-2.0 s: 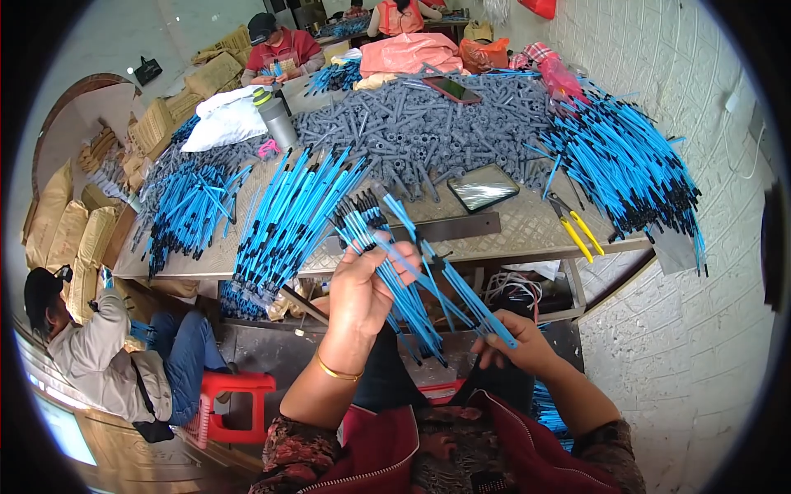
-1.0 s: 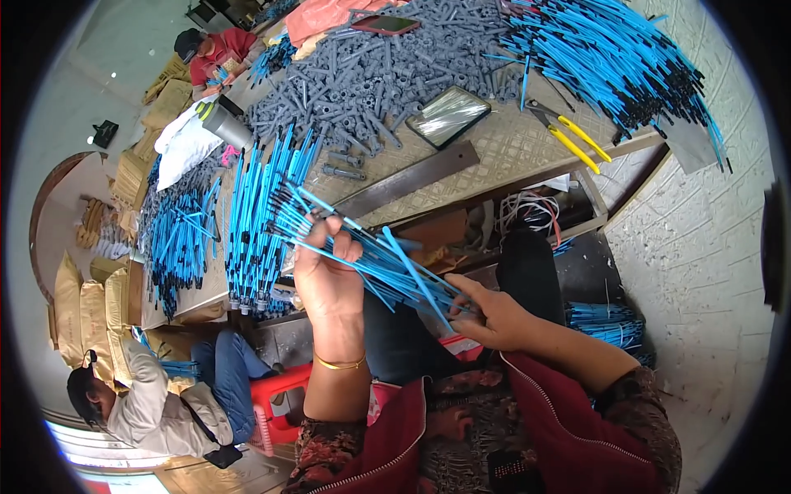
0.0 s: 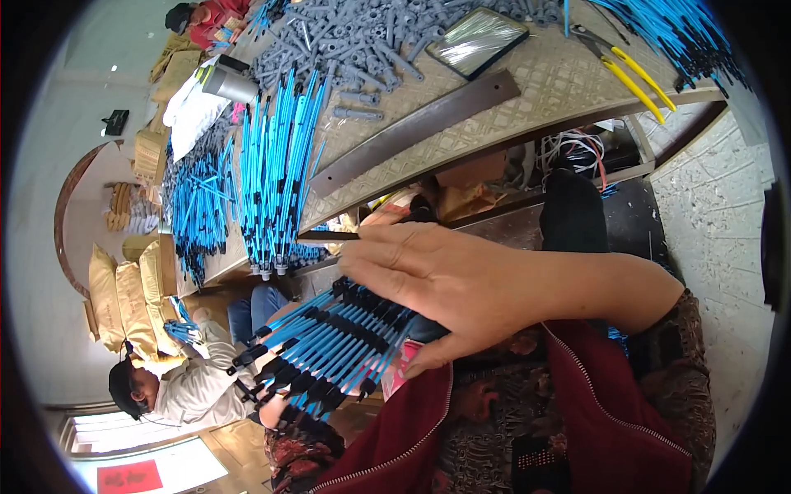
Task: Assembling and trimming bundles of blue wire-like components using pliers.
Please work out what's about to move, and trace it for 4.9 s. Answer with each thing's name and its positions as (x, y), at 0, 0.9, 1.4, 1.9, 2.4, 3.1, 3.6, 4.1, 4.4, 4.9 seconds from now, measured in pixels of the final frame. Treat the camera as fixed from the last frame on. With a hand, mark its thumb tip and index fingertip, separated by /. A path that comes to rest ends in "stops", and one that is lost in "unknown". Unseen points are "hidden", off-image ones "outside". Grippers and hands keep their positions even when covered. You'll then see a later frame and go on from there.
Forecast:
bundle of blue ribs with black tips: (328, 346) (338, 269) (381, 192) (375, 176) (376, 170) (379, 173) (360, 176) (364, 178) (364, 180) (370, 184)
thin metal wire: hidden hidden hidden hidden hidden (376, 159) (365, 161) (355, 164) hidden hidden
left hand: (317, 321)/(315, 286) (358, 280)/(366, 235) (405, 232)/(410, 205) (400, 208)/(404, 184) (400, 187)/(400, 164) (404, 188)/(404, 169) (399, 187)/(397, 166) (397, 189)/(396, 166) (404, 194)/(408, 169) (407, 196)/(417, 176)
right hand: (405, 352)/(354, 267) (387, 147)/(364, 174) (475, 95)/(466, 82) (474, 41)/(476, 36) (430, 73)/(434, 68) (403, 164)/(375, 152) (388, 165)/(343, 142) (388, 163)/(349, 153) (387, 164)/(350, 160) (380, 175)/(365, 166)

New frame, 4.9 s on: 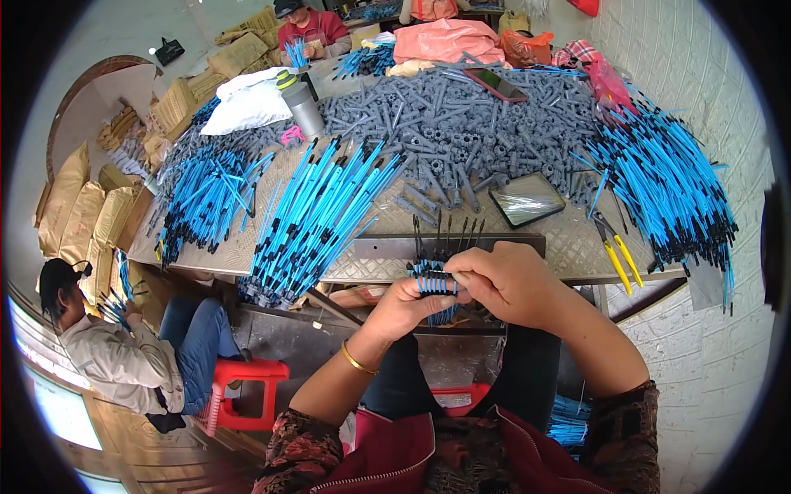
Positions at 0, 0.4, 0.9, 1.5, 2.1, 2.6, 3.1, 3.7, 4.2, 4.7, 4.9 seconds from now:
bundle of blue ribs with black tips: (435, 279) (433, 280) (434, 279) (433, 286) (418, 281) (461, 266) (453, 268) (460, 269) (436, 276) stops
thin metal wire: hidden hidden hidden hidden hidden hidden hidden hidden (483, 260) (465, 253) (463, 254)
left hand: (448, 298)/(460, 286) (444, 297)/(459, 287) (449, 301)/(463, 294) (456, 303)/(468, 297) (454, 301)/(462, 287) (466, 290)/(472, 283) (461, 293)/(468, 292) (468, 298)/(476, 289) (450, 295)/(460, 286) stops
right hand: (461, 278)/(452, 268) (458, 284)/(455, 271) (457, 293)/(455, 280) (449, 293)/(436, 279) (427, 281)/(433, 276) (542, 198)/(538, 190) (556, 194)/(555, 193) (563, 192)/(559, 190) (506, 267)/(492, 252) (491, 269)/(478, 251) (492, 269)/(478, 251)

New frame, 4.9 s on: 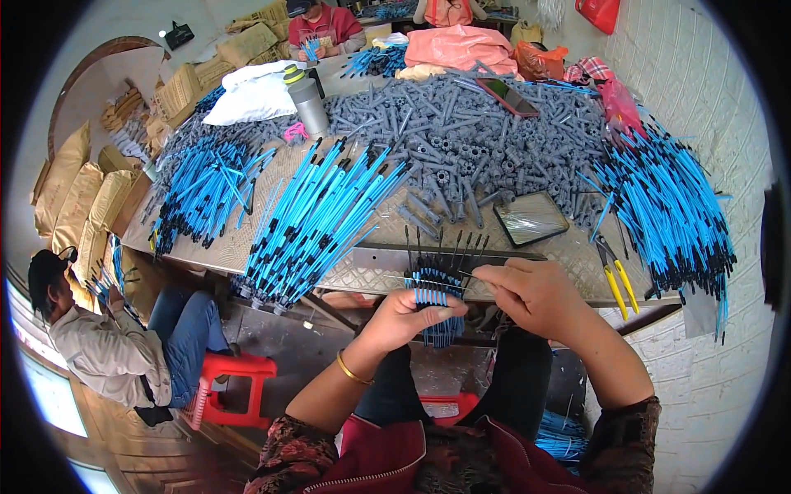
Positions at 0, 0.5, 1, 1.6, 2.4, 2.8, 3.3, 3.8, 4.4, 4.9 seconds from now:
thin metal wire: (467, 274) (465, 275) (455, 279) (440, 301) (437, 300) (433, 304) (437, 306) (433, 300) (428, 304) (428, 305)
left hand: (447, 312)/(457, 304) (450, 316)/(462, 307) (451, 318)/(464, 310) (451, 324)/(465, 314) (451, 321)/(463, 313) (448, 326)/(461, 317) (447, 325)/(460, 316) (446, 322)/(460, 316) (443, 326)/(458, 318) (442, 329)/(457, 321)
right hand: (495, 291)/(482, 272) (496, 294)/(481, 273) (479, 292)/(466, 266) (482, 296)/(466, 271) (480, 299)/(462, 271) (480, 301)/(461, 281) (476, 308)/(458, 286) (473, 299)/(456, 282) (472, 301)/(457, 284) (468, 310)/(455, 284)

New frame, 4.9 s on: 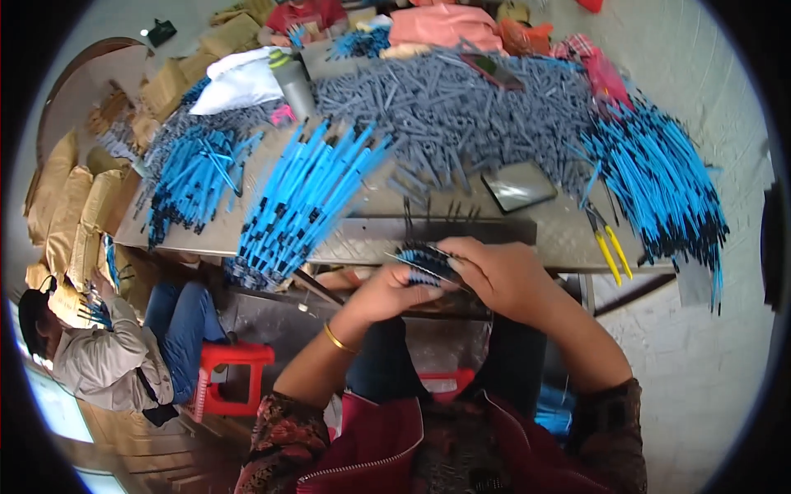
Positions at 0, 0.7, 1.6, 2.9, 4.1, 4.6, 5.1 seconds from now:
right hand: (461, 272)/(447, 247) (454, 274)/(443, 254) (443, 263)/(430, 246) (443, 256)/(424, 234) (427, 249)/(422, 242) (469, 239)/(469, 231) (524, 186)/(525, 179)

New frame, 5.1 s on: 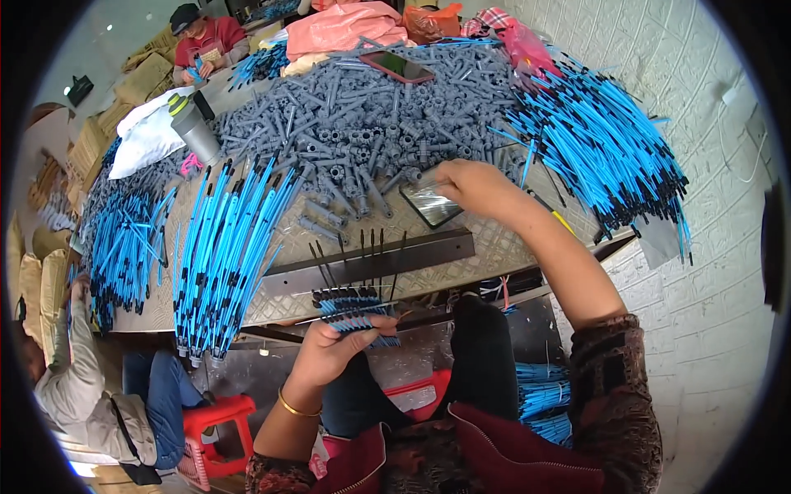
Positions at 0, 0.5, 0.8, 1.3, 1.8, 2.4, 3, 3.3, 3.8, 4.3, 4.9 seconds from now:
bundle of blue ribs with black tips: (352, 311) (348, 309) (350, 307) (349, 305) (352, 304) (349, 306) (333, 309) (331, 308) (329, 309) (341, 321) (371, 430)
thin metal wire: (346, 289) (341, 284) (349, 277) (349, 277) (352, 276) (341, 277) (321, 278) (321, 278) (319, 282) (335, 290) hidden
thin metal wire: (356, 310) (348, 307) (348, 302) (351, 304) (352, 304) (350, 304) (325, 299) (323, 298) (321, 300) (331, 311) (340, 447)
thin metal wire: hidden hidden hidden (406, 239) (383, 232) (355, 234) (331, 240) (327, 242) hidden hidden hidden
left hand: (374, 334)/(383, 321) (370, 333)/(381, 321) (371, 329)/(381, 316) (372, 330)/(382, 317) (375, 330)/(384, 316) (366, 329)/(379, 316) (345, 335)/(362, 328) (343, 336)/(361, 327) (337, 338)/(356, 325) (346, 346)/(361, 339) (371, 478)/(377, 462)
right hand: (442, 188)/(442, 179) (442, 191)/(445, 187) (438, 198)/(437, 192) (436, 237)/(426, 230) (411, 235)/(403, 227) (379, 236)/(372, 230) (353, 242)/(348, 239) (340, 242)/(337, 239) (337, 237)/(334, 233) (375, 268)/(365, 259) (426, 433)/(405, 420)

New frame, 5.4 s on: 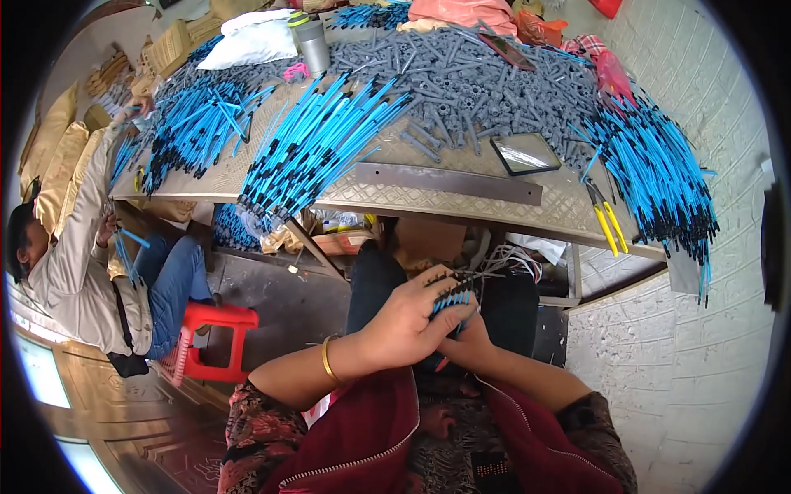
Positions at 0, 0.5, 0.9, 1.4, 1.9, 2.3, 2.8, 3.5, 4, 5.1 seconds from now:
bundle of blue ribs with black tips: (452, 300) (432, 283) (428, 285) (435, 286) (448, 287) (447, 287) (444, 287) (435, 280) (431, 279) (425, 280)
thin metal wire: (455, 284) (439, 232) (438, 236) (442, 237) (449, 247) (452, 247) (448, 246) (440, 228) (444, 223) (440, 222)
gray plastic tube runner: hidden hidden hidden hidden (406, 117) (379, 95) (469, 157) (415, 217) stops
left hand: (462, 314)/(463, 308) (405, 246)/(405, 227) (398, 242)/(403, 236) (407, 212)/(411, 207) (411, 125)/(408, 113) (384, 103)/(385, 93) (463, 148)/(473, 143) (411, 201)/(422, 205) (416, 207)/(426, 199) (414, 233)/(423, 206)
right hand: (421, 339)/(422, 318) (415, 294)/(413, 296) (413, 293)/(410, 294) (421, 290)/(417, 289) (435, 289)/(430, 288) (434, 289)/(429, 289) (432, 293)/(425, 293) (420, 285)/(416, 286) (418, 286)/(416, 284) (422, 271)/(408, 284)

